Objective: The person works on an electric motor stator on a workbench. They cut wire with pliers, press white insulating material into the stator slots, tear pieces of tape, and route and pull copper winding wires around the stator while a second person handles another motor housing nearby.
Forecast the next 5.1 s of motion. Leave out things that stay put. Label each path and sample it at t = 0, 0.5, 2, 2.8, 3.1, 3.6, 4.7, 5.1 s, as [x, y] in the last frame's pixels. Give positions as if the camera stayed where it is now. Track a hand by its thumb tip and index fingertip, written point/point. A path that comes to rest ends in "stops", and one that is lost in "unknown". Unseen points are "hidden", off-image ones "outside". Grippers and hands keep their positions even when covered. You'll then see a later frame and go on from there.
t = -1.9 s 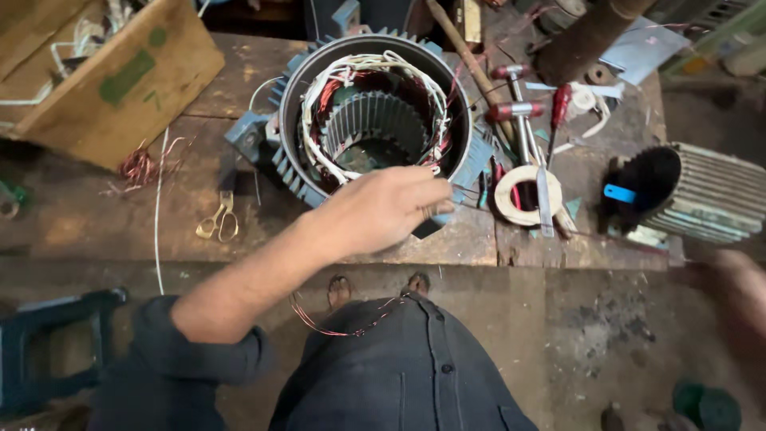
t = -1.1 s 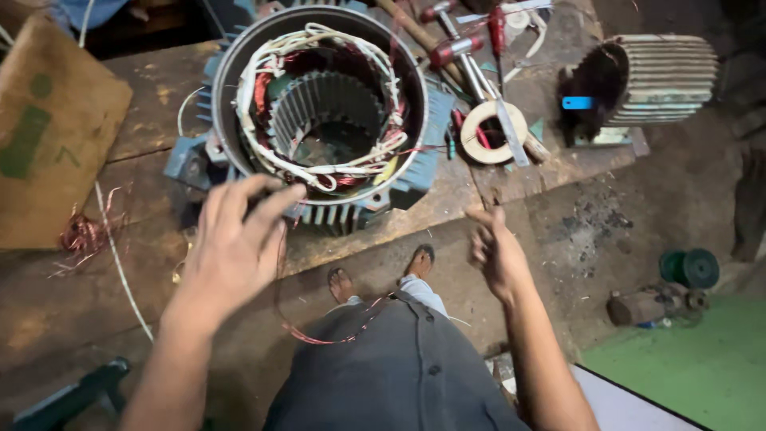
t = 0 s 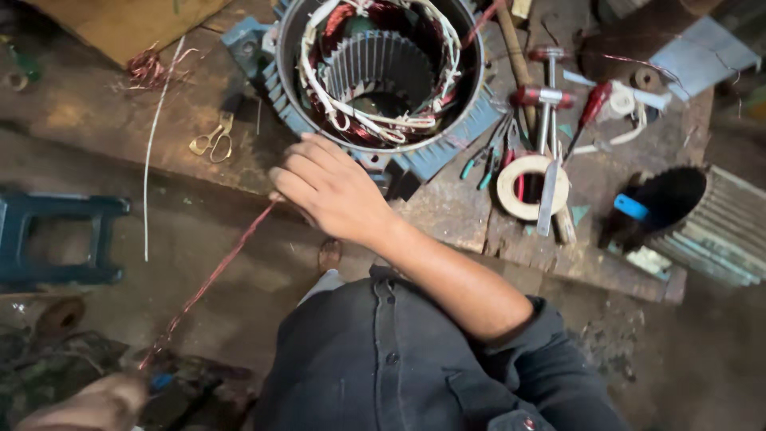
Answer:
twisted copper lead wire: [209, 281] [373, 353] hidden [359, 199] [358, 197] [358, 202] [381, 225] [409, 264]
right hand: [272, 200]/[271, 168] [356, 232]/[355, 224] [472, 298]/[476, 290] [356, 223]/[364, 211] [356, 226]/[361, 212] [352, 227]/[358, 210] [380, 242]/[382, 235] [449, 359]/[455, 329]

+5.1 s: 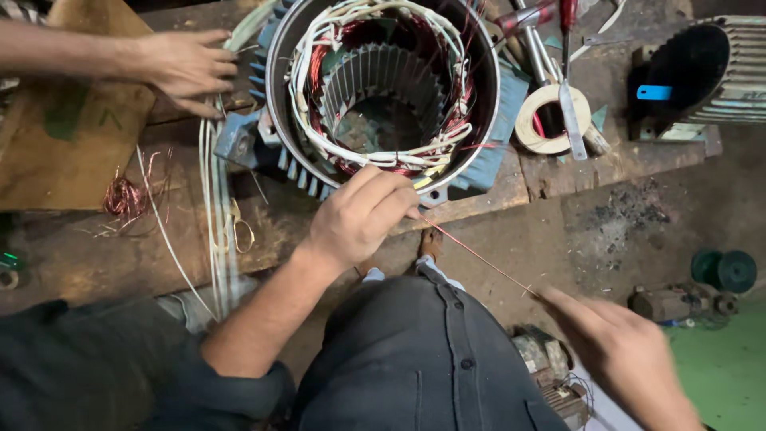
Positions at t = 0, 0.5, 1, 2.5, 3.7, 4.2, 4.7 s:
twisted copper lead wire: [479, 257] [486, 296] [495, 293] [477, 231] hidden [447, 229] [460, 238]
left hand: [411, 209]/[413, 193] [434, 148]/[441, 130] [424, 158]/[440, 131] [437, 220]/[435, 211] [438, 239]/[447, 221] [378, 218]/[376, 193] [362, 158]/[357, 134]
right hand: [559, 323]/[551, 294] [539, 323]/[523, 297] [539, 320]/[525, 296] [491, 243]/[501, 237] unknown

